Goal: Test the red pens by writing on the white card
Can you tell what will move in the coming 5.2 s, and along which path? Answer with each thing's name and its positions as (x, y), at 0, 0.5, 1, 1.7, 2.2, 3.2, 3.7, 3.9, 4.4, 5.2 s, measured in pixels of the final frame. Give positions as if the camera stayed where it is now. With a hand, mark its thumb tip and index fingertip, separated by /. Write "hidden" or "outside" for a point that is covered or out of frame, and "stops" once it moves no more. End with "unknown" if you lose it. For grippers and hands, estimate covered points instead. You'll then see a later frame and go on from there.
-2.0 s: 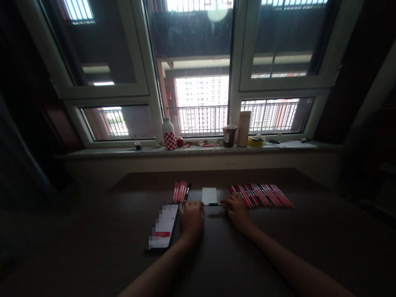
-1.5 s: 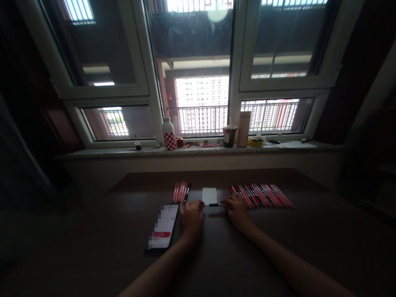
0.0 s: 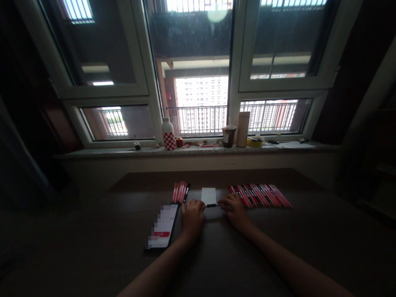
black pen: (218, 205) (218, 205) (218, 205) (218, 205) (218, 205) (217, 206) (217, 207) (218, 204) (217, 203) (226, 200)
right hand: (223, 205)/(217, 203) (221, 204)/(217, 204) (221, 205)/(216, 204) (221, 205)/(217, 204) (221, 204)/(216, 204) (223, 206)/(216, 206) (220, 206)/(216, 199) (220, 204)/(224, 188) (227, 195)/(225, 198) (240, 188)/(234, 196)

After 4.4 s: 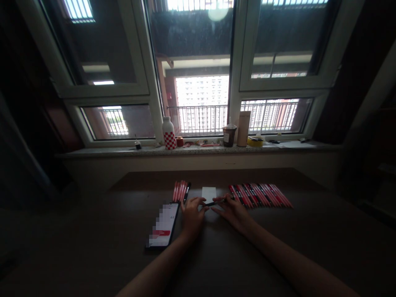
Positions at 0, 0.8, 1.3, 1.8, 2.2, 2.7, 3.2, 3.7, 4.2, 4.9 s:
black pen: (217, 202) (226, 199) (228, 198) (228, 198) (228, 197) (226, 198) stops
white card: (209, 196) (209, 196) (212, 203) (215, 207) (216, 208) (217, 210) stops
left hand: (206, 206)/(206, 201) (209, 210)/(209, 203) (208, 210)/(211, 209) (210, 212)/(212, 211) (211, 213)/(211, 212) (211, 213)/(212, 203) (216, 214)/(213, 205) stops
right hand: (227, 194)/(225, 198) (240, 187)/(234, 195) (243, 187)/(234, 194) (243, 187)/(235, 198) (239, 186)/(234, 197) (238, 187)/(231, 200) (236, 187)/(230, 201) stops

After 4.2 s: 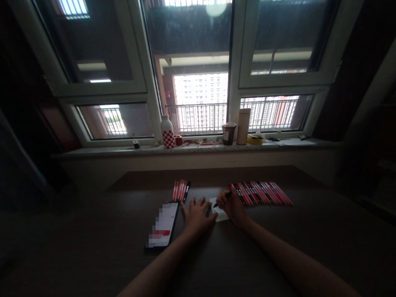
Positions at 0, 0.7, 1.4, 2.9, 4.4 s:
white card: (219, 210) (219, 210) (219, 210) (216, 206) (210, 202)
left hand: (217, 214)/(213, 205) (217, 214)/(213, 205) (218, 214)/(212, 205) (211, 210)/(208, 200) (206, 207)/(204, 202)
right hand: (234, 187)/(228, 202) (234, 186)/(228, 202) (235, 186)/(230, 202) (238, 187)/(232, 195) (220, 197)/(220, 199)

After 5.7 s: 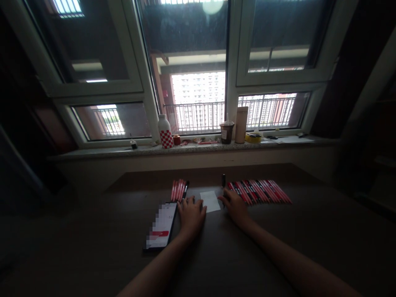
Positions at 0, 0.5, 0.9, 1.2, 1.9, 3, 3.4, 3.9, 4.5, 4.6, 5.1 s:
black pen: (223, 187) (226, 190) (226, 192) (227, 190) (227, 189) (227, 189) (228, 189) (230, 189) (232, 190) stops
right hand: (220, 196)/(220, 192) (227, 195)/(228, 192) (227, 197)/(228, 197) (227, 197)/(228, 196) (230, 195)/(228, 196) (230, 195)/(228, 194) (229, 195)/(228, 195) (232, 196)/(231, 195) (236, 195)/(234, 194) (236, 195)/(234, 194) (232, 195)/(230, 193)

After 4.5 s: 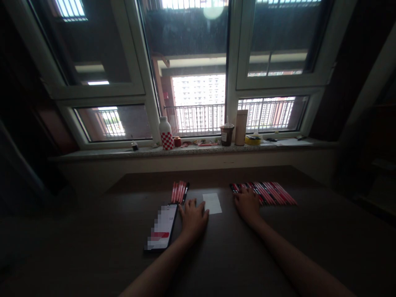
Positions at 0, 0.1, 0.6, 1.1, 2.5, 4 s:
white card: (212, 204) (212, 204) (213, 204) (211, 204) (209, 198) (208, 196)
black pen: (187, 191) (187, 191) (187, 191) (187, 191) (192, 197) (211, 205)
left hand: (207, 210)/(205, 203) (207, 210)/(205, 202) (205, 206)/(202, 201) (202, 204)/(193, 196) (196, 206)/(195, 204) (205, 208)/(208, 206)
right hand: (236, 197)/(234, 196) (236, 197)/(234, 196) (233, 197)/(230, 195) (219, 210)/(215, 210) (218, 208)/(212, 204) (217, 206)/(215, 204)

